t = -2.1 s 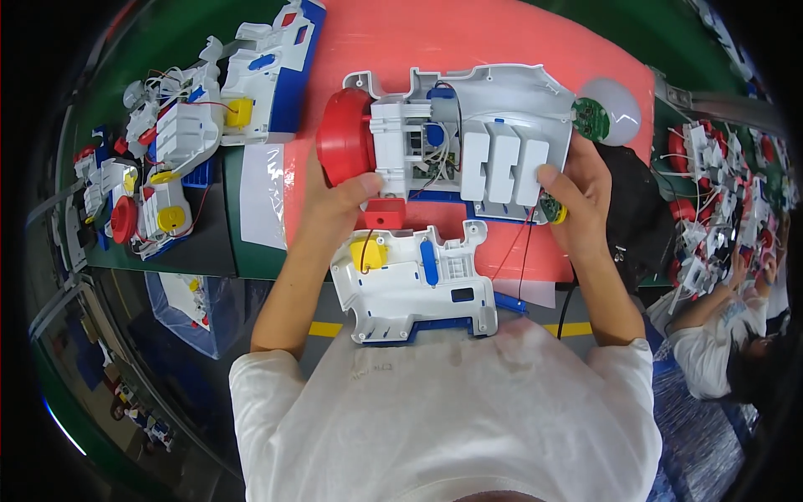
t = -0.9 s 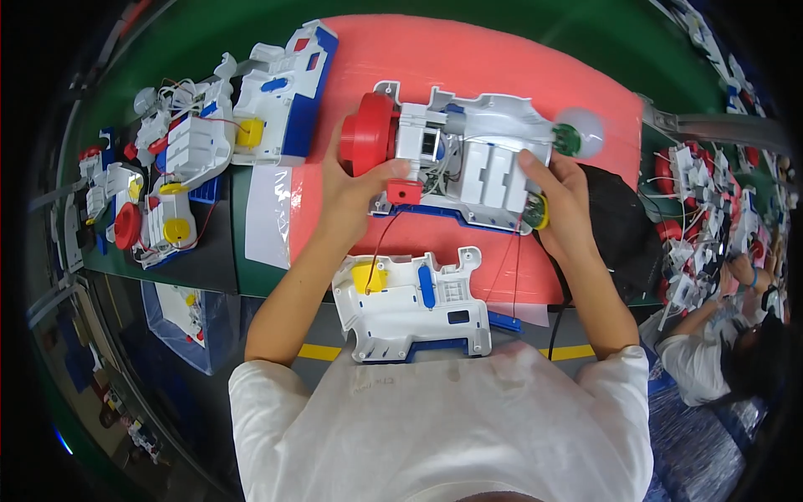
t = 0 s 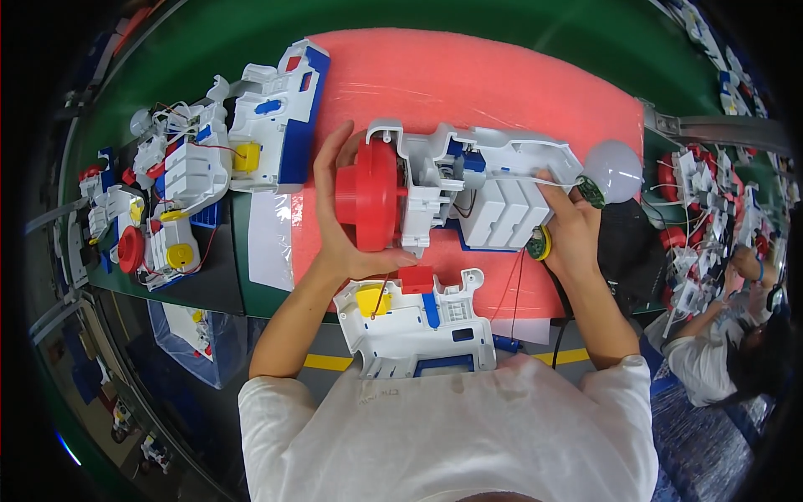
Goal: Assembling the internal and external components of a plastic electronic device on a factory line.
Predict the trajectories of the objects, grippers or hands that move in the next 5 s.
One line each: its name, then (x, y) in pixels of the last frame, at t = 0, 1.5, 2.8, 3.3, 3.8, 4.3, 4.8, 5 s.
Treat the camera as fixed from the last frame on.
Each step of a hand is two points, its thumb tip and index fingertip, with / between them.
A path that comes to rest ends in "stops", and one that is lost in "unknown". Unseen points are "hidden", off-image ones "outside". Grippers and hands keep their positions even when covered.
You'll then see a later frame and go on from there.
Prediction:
white toy body assembly with red nozzle: (458, 188) (439, 152) (434, 163) (433, 158) (463, 157) (446, 158) (453, 159) (453, 159)
blue battery holder: (506, 343) (506, 343) (506, 343) (506, 343) (506, 343) (506, 343) (512, 311) (516, 312)
frosted bulb with green circuit board: (611, 173) (573, 162) (573, 162) (573, 162) (572, 165) (564, 122) stops
left hand: (422, 264)/(343, 127) (404, 135)/(388, 101) (412, 129)/(401, 100) (416, 130)/(399, 97) (409, 135)/(381, 92) (387, 150)/(355, 102) (349, 338)/(322, 312) (376, 345)/(362, 318)
right hand: (540, 186)/(543, 167) (433, 196)/(436, 170) (436, 212)/(441, 168) (447, 218)/(450, 175) (543, 197)/(557, 170) (527, 183)/(546, 136) (518, 333)/(507, 289) (519, 327)/(512, 283)

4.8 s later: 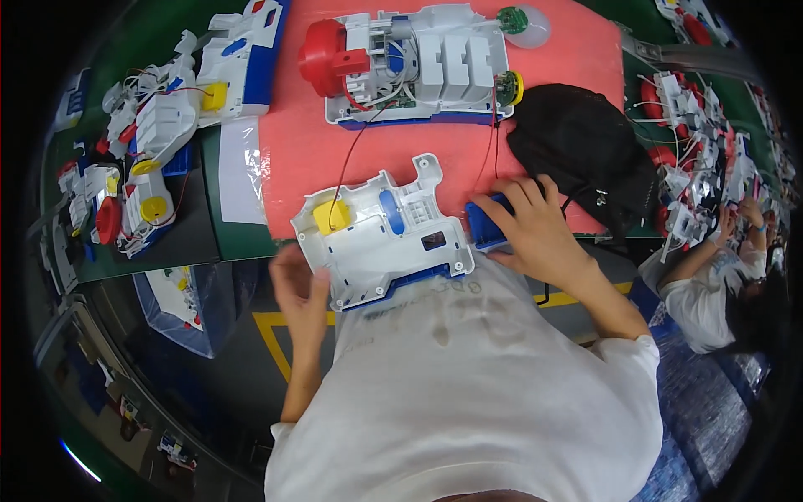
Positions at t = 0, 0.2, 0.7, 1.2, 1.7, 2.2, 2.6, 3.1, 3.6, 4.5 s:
white toy body assembly with red nozzle: (414, 67) (414, 67) (414, 67) (410, 70) (414, 67) (413, 68) (411, 67) (414, 67) (418, 62) (388, 68)
white and blue cover shell with yellow part: (383, 238) (384, 236) (367, 200) stops
blue battery holder: (489, 221) (493, 222) (492, 185) stops
frosted bulb with green circuit board: (526, 26) (526, 26) (526, 26) (499, 1) outside (499, 3) (488, 2) (498, 2) outside hidden
left hand: (320, 266)/(292, 242) (350, 273)/(336, 248) (294, 242)/(273, 213) (339, 91)/(359, 31) (347, 96)/(369, 24) (350, 89)/(362, 20) (351, 87)/(360, 21) (356, 88)/(361, 18) (365, 89)/(349, 15) (377, 79)/(343, 6)
right hand: (500, 251)/(483, 199) (501, 244)/(487, 192) (538, 119)/(542, 99) (503, 18)/outside (510, 12)/outside (503, 19)/outside (515, 17)/outside outside (486, 0)/outside (405, 72)/(412, 70)

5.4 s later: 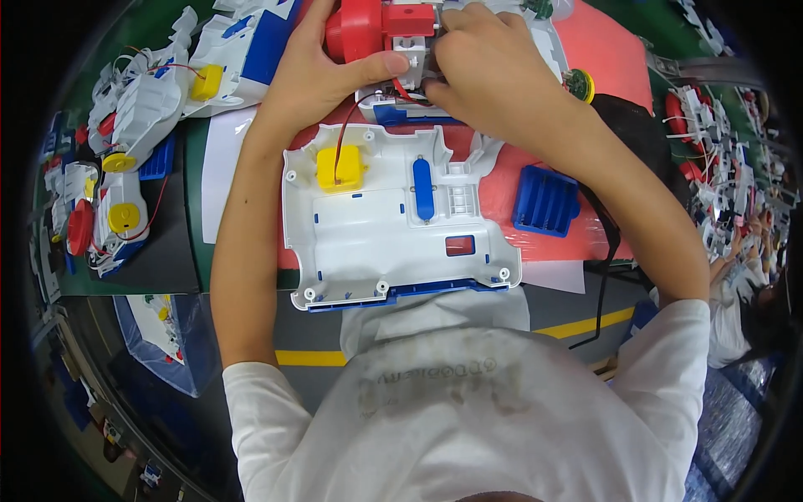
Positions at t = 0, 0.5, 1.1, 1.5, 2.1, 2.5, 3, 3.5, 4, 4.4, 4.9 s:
white toy body assembly with red nozzle: (433, 50) (453, 47) (444, 47) (446, 44) (447, 30) (450, 13) (448, 17) (463, 17) (506, 42) stops
white and blue cover shell with yellow part: (395, 220) (395, 220) (395, 220) (395, 220) (395, 220) (395, 220) (395, 220) (395, 220) (383, 230) (383, 214) (382, 232)
left hand: (416, 61)/outside (386, 98)/outside (405, 69)/outside (413, 77)/outside (410, 92)/outside (403, 113)/outside (408, 122)/outside (408, 97)/outside (265, 264)/(249, 183) (327, 260)/(295, 232) (306, 306)/(249, 195)
right hand: (447, 71)/(461, 69) (441, 80)/(442, 66) (458, 104)/(444, 84) (465, 97)/(448, 85) (473, 106)/(448, 85) (468, 127)/(447, 87) (475, 131)/(458, 98) (472, 131)/(452, 90) (490, 294)/(467, 280) (526, 292)/(505, 276) (581, 258)/(577, 145)

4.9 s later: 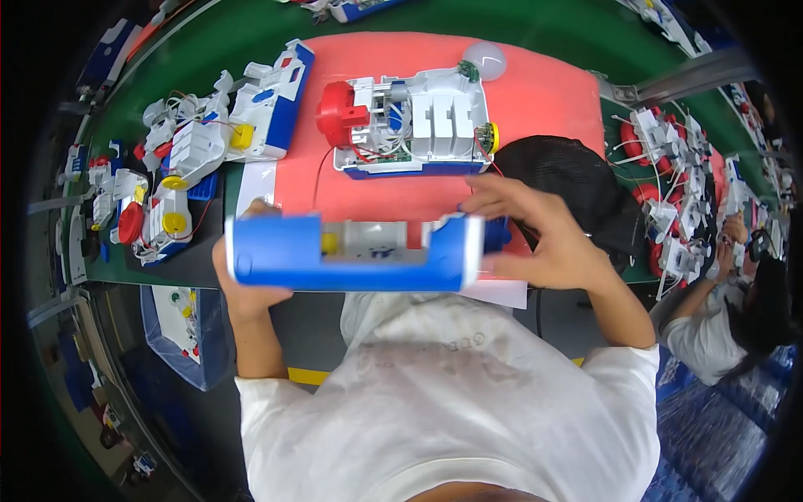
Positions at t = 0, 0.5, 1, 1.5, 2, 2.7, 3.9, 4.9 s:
white and blue cover shell with yellow part: (355, 251) (351, 271) (346, 261) stops
blue battery holder: (496, 233) (481, 230) (416, 209) (356, 171) (351, 103) (370, 125) (405, 147) (417, 150)
left hand: (292, 283)/(268, 218) (312, 276)/(285, 229) (286, 276)/(297, 261) (331, 201)/(316, 141) (337, 93)/(342, 73) (369, 116)/(396, 85) (392, 145)/(413, 121) (406, 149)/(423, 125)
right hand: (484, 267)/(476, 183) (488, 257)/(478, 189) (422, 243)/(423, 179) (367, 176)/(373, 142) (394, 134)/(373, 89) (449, 150)/(443, 130) (465, 150)/(463, 146) (479, 138)/(474, 117)

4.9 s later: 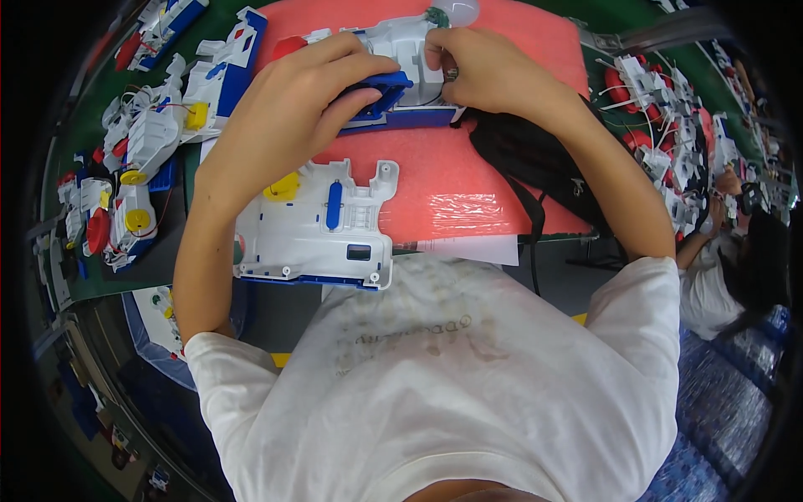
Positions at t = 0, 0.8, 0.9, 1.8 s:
blue battery holder: (379, 95) (343, 100) (342, 100) (341, 113)
left hand: (367, 97)/(385, 69) (267, 124)/(263, 96) (283, 137)/(278, 99) (312, 139)/(309, 113)
right hand: (450, 85)/(443, 63) (375, 110)/(326, 76) (374, 112)/(326, 79) (375, 113)/(329, 96)

